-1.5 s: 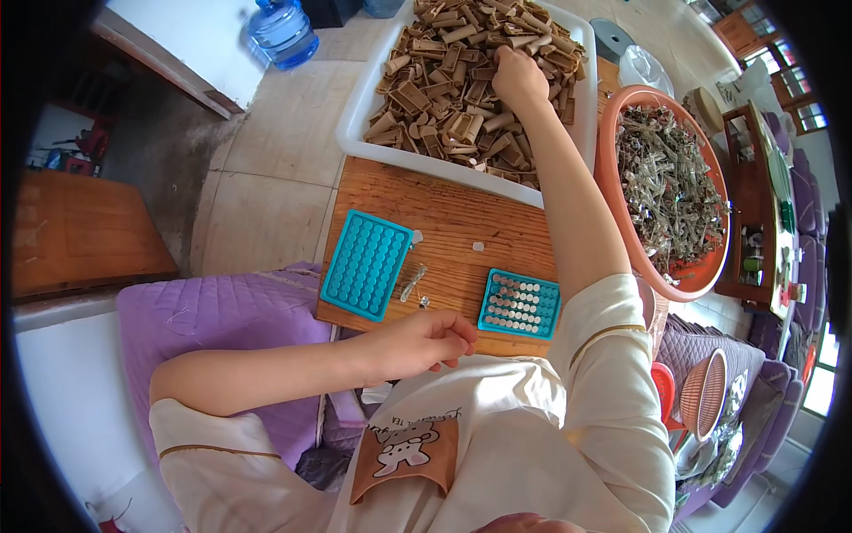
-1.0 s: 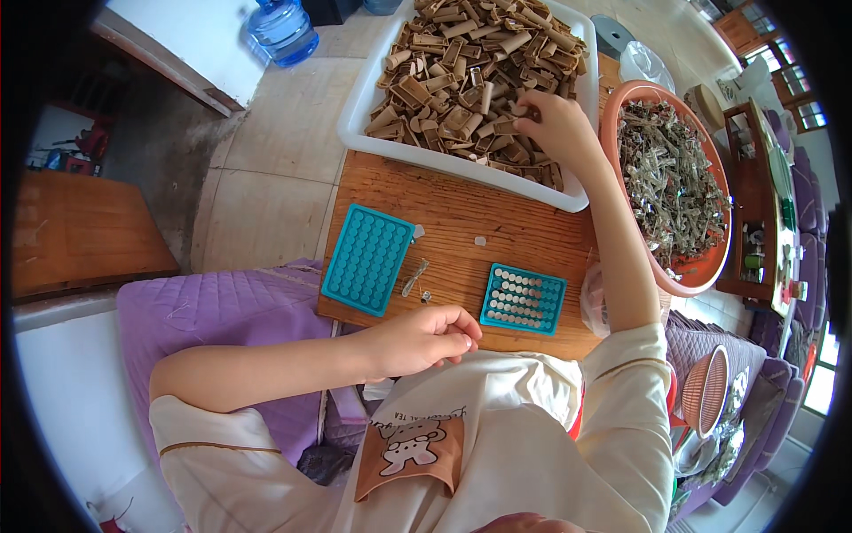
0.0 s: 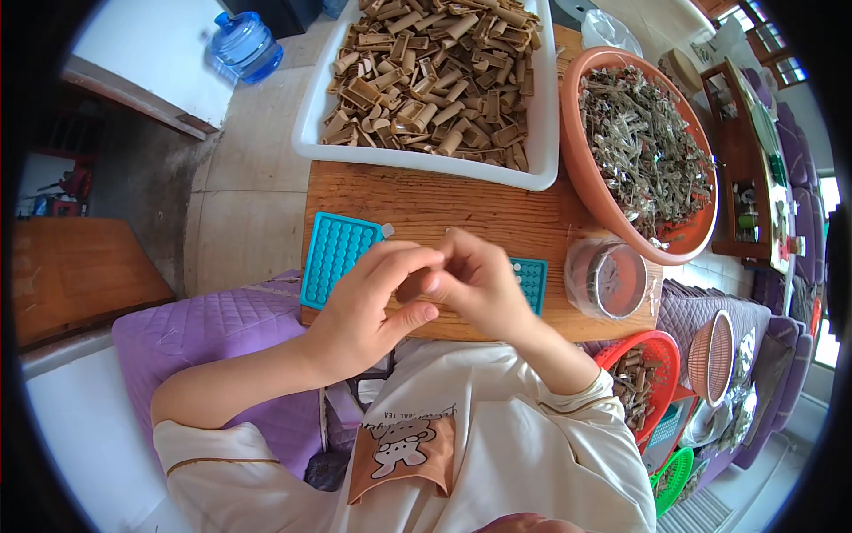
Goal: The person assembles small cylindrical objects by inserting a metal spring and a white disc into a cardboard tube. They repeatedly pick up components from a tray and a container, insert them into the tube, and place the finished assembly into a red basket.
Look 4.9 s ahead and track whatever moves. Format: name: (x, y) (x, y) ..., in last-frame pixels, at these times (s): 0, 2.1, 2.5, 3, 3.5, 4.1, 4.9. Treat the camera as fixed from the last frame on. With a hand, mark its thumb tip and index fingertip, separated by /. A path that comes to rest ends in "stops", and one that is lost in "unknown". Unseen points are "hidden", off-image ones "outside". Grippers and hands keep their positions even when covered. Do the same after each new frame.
brown half-tube shell: (415, 282) (420, 315) (421, 313) (427, 302) (409, 270) (413, 271) (400, 252)
small metal wire component: hidden (702, 151) (707, 154) (716, 170) (428, 275) (430, 282) (397, 239)
left hand: (435, 305)/(435, 255) (424, 299)/(437, 294) (425, 299)/(438, 295) (424, 297)/(433, 274) (419, 301)/(422, 245) (420, 303)/(423, 247) (400, 253)/(407, 219)
right hand: (426, 270)/(433, 269) (707, 154)/(709, 137) (696, 149)/(696, 140) (710, 173)/(704, 158) (439, 282)/(443, 271) (441, 289)/(451, 287) (418, 287)/(412, 255)

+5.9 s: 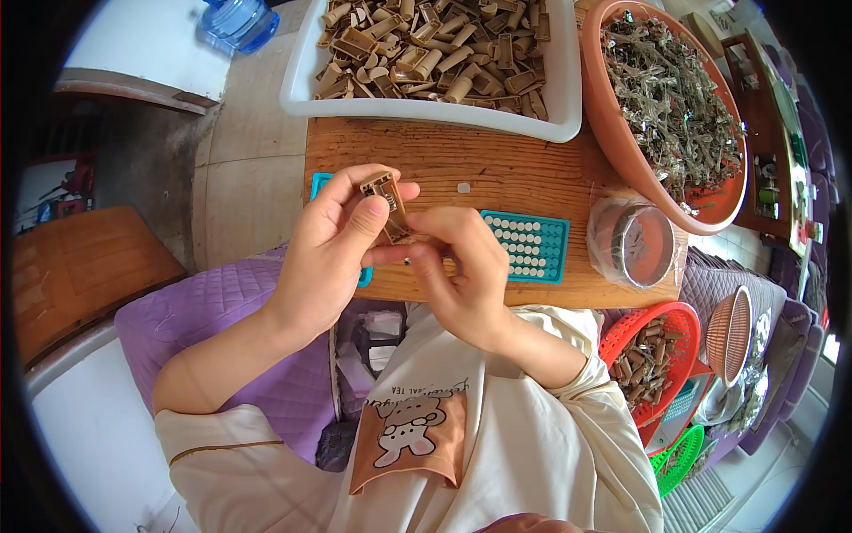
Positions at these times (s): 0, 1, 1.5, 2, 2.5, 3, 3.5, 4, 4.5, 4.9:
brown half-tube shell: (387, 207) (382, 205) (404, 223) (435, 275) (441, 297) (443, 290) (434, 294) (440, 293) (437, 299) (433, 298)
small metal wire component: (389, 203) (382, 198) (401, 232) (431, 268) (441, 287) (440, 294) stops
small silver-white disc: hidden hidden hidden hidden (533, 254) (448, 295) hidden hidden hidden hidden
small silver-white disc: hidden hidden hidden (541, 272) (541, 272) (541, 272) (540, 276) (522, 281) (448, 304) hidden
left hand: (378, 195)/(396, 178) (359, 185)/(385, 167) (413, 238)/(412, 218) (439, 279)/(449, 256) (448, 300)/(460, 277) (446, 310)/(461, 284) (432, 305)/(454, 292) (440, 310)/(456, 287) (434, 315)/(449, 289) (434, 311)/(442, 290)
right hand: (416, 248)/(416, 219) (412, 247)/(431, 197) (400, 244)/(417, 211) (538, 256)/(547, 241) (547, 263)/(545, 253) (460, 305)/(464, 302) (551, 273)/(558, 253) (524, 286)/(532, 271) (457, 307)/(460, 304) (450, 308)/(452, 281)

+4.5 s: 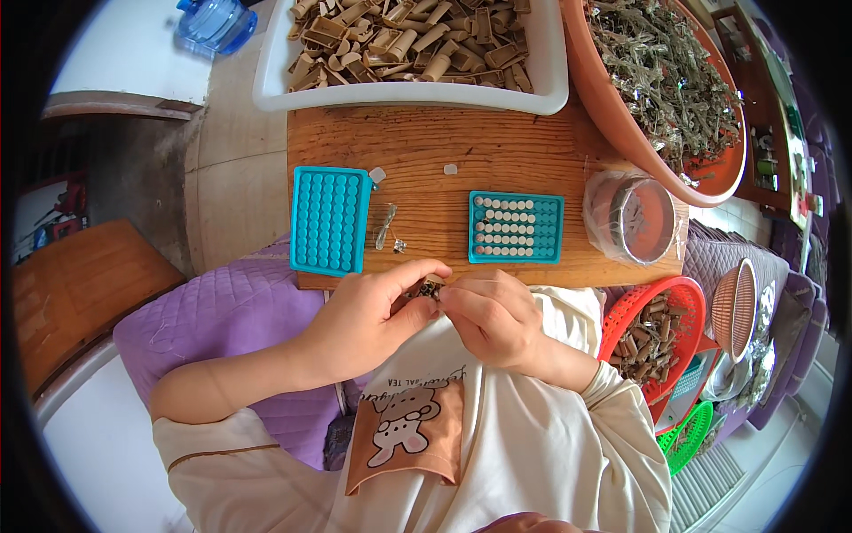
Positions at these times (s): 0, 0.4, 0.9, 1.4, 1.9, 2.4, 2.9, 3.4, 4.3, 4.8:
brown half-tube shell: (427, 288) (423, 287) (431, 289) (419, 282) (425, 278) (431, 279) (426, 279) (424, 287) (403, 242) (364, 204)
small metal wire component: (429, 290) (426, 287) (429, 289) (421, 274) (425, 276) (429, 280) (426, 281) (427, 290) (403, 234) (362, 193)
small silver-white disc: (528, 252) (528, 252) (528, 252) (529, 251) (505, 263) (444, 289) (433, 290) hidden hidden hidden
brown half-tube cover: hidden hidden hidden hidden hidden hidden hidden hidden (495, 19) (565, 124)
left hand: (425, 305)/(440, 277) (425, 300)/(433, 277) (438, 298)/(449, 292) (426, 282)/(443, 276) (431, 288)/(448, 269) (434, 299)/(444, 267) (426, 298)/(435, 264) (431, 307)/(440, 285) (409, 247)/(423, 216) (340, 187)/(366, 152)
right hand: (449, 295)/(450, 293) (441, 296)/(440, 268) (435, 305)/(433, 261) (536, 255)/(550, 236) (510, 267)/(522, 261) (448, 294)/(465, 292) (446, 287)/(452, 286) (438, 291)/(444, 238) (505, 15)/(496, 7) (571, 142)/(581, 127)

